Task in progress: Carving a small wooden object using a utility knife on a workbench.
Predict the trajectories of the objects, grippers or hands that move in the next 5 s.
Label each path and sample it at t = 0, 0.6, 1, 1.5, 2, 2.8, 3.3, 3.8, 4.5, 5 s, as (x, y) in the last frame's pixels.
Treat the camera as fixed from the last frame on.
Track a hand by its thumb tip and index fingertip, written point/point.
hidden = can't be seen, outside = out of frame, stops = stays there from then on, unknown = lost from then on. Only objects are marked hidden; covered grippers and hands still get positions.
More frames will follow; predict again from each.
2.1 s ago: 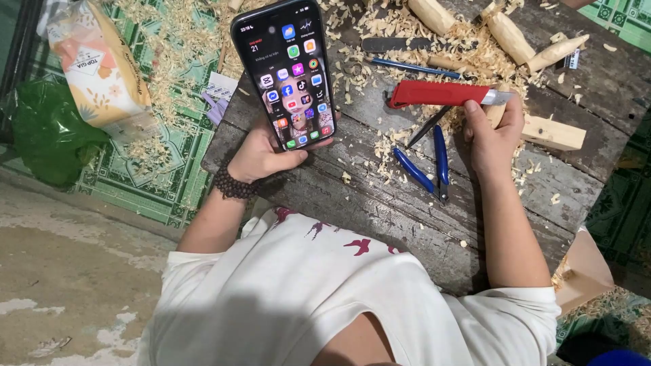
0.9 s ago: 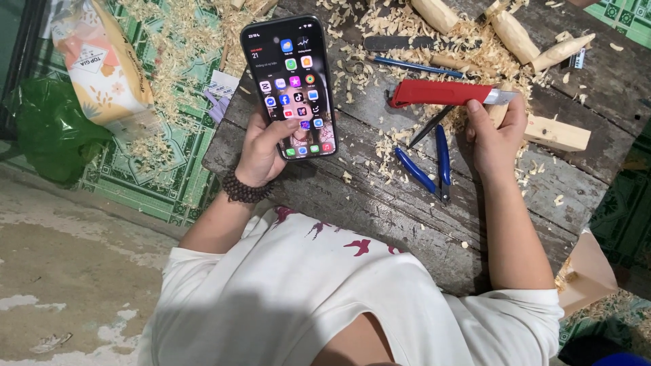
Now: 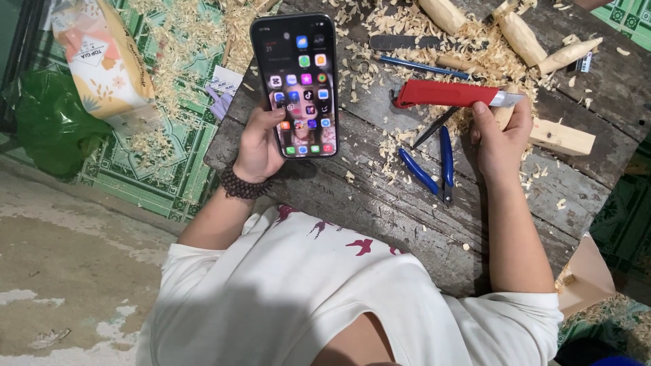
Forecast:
black smartphone with lit screen: (295, 85) (300, 90) (296, 90) (287, 88) (186, 58) (168, 44) (248, 45) (313, 86) (295, 76) (310, 84)
red utility knife: (455, 96) (453, 97) (449, 95) (451, 94) (546, 119) (447, 117) stops
small tapered carved wooden piece: (503, 117) (501, 118) (500, 117) (499, 117) (518, 135) (497, 151) (489, 149) (479, 145) stops
left hand: (284, 110)/(298, 90) (301, 134)/(304, 105) (309, 130)/(299, 100) (290, 112)/(286, 93) (160, 83)/(155, 52) (140, 73)/(137, 26) (238, 83)/(230, 17) (286, 100)/(298, 65) (265, 91)/(268, 44) (272, 91)/(289, 51)
right hand: (478, 103)/(494, 99) (477, 103)/(492, 100) (477, 103)/(494, 99) (476, 102)/(492, 98) (483, 127)/(500, 113) (471, 142)/(490, 122) (414, 159)/(442, 122) (370, 84)/(394, 7) (333, 126)/(346, 23) (328, 99)/(364, 11)

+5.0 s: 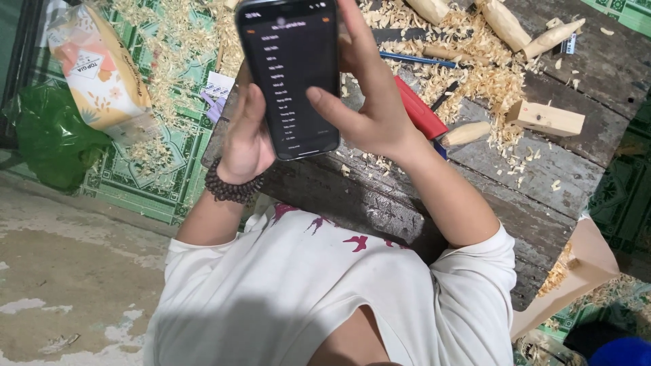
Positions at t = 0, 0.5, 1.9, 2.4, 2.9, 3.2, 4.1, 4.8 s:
black smartphone with lit screen: (293, 79) (309, 83) (300, 86) (298, 87) (298, 89) (300, 89) (299, 92) (299, 94)
left hand: (255, 89)/(271, 46) (271, 97)/(283, 56) (265, 94)/(278, 54) (263, 97)/(274, 58) (263, 98)/(276, 61) stops
right hand: (312, 95)/(341, 0) (326, 51)/(339, 1) (336, 129)/(348, 3) (331, 114)/(337, 6) (329, 104)/(337, 6) (328, 104)/(335, 12) (340, 118)/(339, 5) (333, 71)/(334, 6)

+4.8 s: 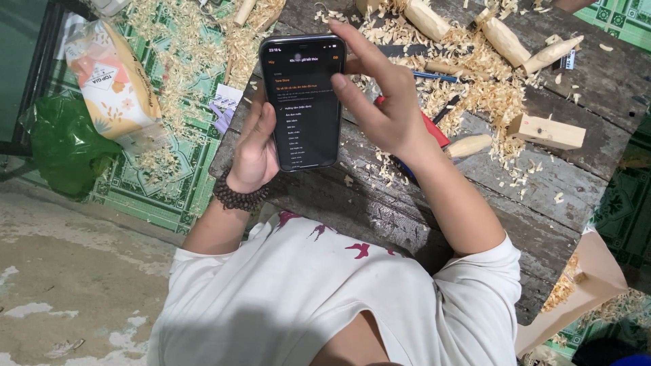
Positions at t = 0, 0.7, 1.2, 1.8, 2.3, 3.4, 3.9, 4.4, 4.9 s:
black smartphone with lit screen: (303, 103) (300, 100) (294, 99) (297, 97) (299, 92) stops
left hand: (272, 108)/(284, 74) (268, 106)/(279, 71) (263, 106)/(273, 68) (262, 102)/(272, 65) (263, 99)/(273, 57) (264, 94)/(275, 59) (263, 93)/(273, 58) (266, 94)/(278, 58) (264, 92)/(277, 62)
right hand: (335, 81)/(336, 23) (320, 109)/(334, 23) (321, 96)/(325, 26) (316, 105)/(330, 22) (318, 99)/(336, 23) (319, 114)/(345, 21) (318, 122)/(344, 18) (335, 56)/(330, 15) (330, 48)/(325, 15)

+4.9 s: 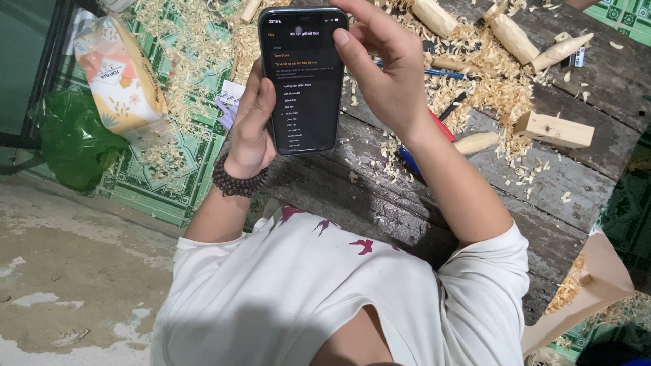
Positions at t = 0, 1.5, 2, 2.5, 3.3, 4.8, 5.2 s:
black smartphone with lit screen: (303, 80) (231, 48) (219, 98) (211, 130) (200, 128) hidden hidden
red utility knife: (438, 124) (438, 124) (438, 124) (438, 124) (438, 124) (438, 124) (440, 137)
small tapered carved wooden piece: (476, 143) (476, 143) (476, 143) (476, 143) (476, 143) (508, 168) (529, 181)
left hand: (269, 84)/(283, 54) (179, 31)/(228, 3) unknown
right hand: (336, 39)/(333, 4) (498, 194)/(497, 175) (503, 189)/(501, 178) (459, 197)/(464, 179) (429, 198)/(444, 165) (512, 175)/(523, 162) (550, 188)/(539, 170)

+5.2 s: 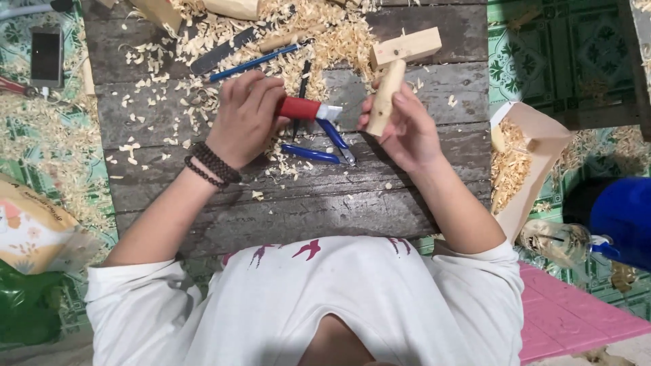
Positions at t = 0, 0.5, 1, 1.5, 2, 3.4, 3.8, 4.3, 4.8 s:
red utility knife: (293, 107) (295, 117) (303, 127) (300, 136) (305, 128) (300, 118) (300, 123) (297, 131) (297, 123)
small tapered carved wooden piece: (384, 98) (331, 101) (329, 108) (325, 117) (328, 113) (325, 117) (325, 114) stops
left hand: (295, 116)/(284, 88) (292, 123)/(290, 101) (297, 138)/(298, 104) (299, 141)/(289, 109) (300, 145)/(291, 112) (295, 133)/(288, 112) (282, 138)/(283, 109) (281, 146)/(284, 117) (282, 136)/(278, 112)
right hand: (391, 98)/(374, 87) (313, 134)/(312, 89) (314, 149)/(305, 94) (305, 155)/(302, 100) (294, 141)/(310, 96) (298, 125)/(312, 99) (292, 131)/(311, 97) (291, 138)/(309, 93) (286, 134)/(309, 103)

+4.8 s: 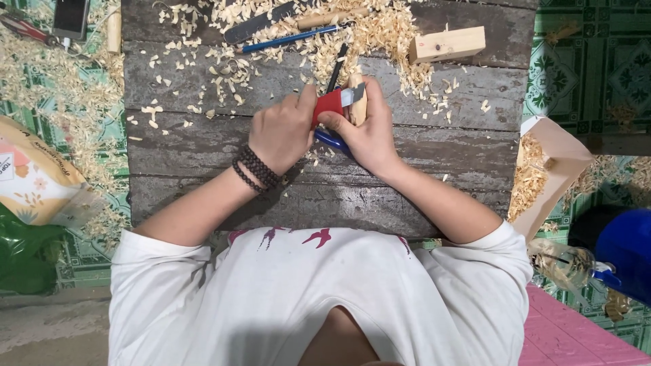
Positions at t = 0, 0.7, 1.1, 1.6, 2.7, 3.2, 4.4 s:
red utility knife: (328, 106) (333, 123) (333, 126) (333, 117) (334, 115) (334, 125) (332, 128)
small tapered carved wooden piece: (357, 100) (367, 111) (368, 112) (366, 110) (367, 108) (368, 110) (365, 116)
left hand: (308, 117)/(309, 90) (317, 133)/(323, 106) (318, 133)/(322, 108) (311, 133)/(312, 107) (312, 124)/(309, 111) (319, 134)/(312, 122) (320, 138)/(314, 122)
right hand: (317, 116)/(345, 86) (324, 133)/(367, 82) (327, 140)/(356, 89) (325, 129)/(353, 97) (327, 129)/(356, 91) (327, 139)/(356, 85) (329, 142)/(355, 99)

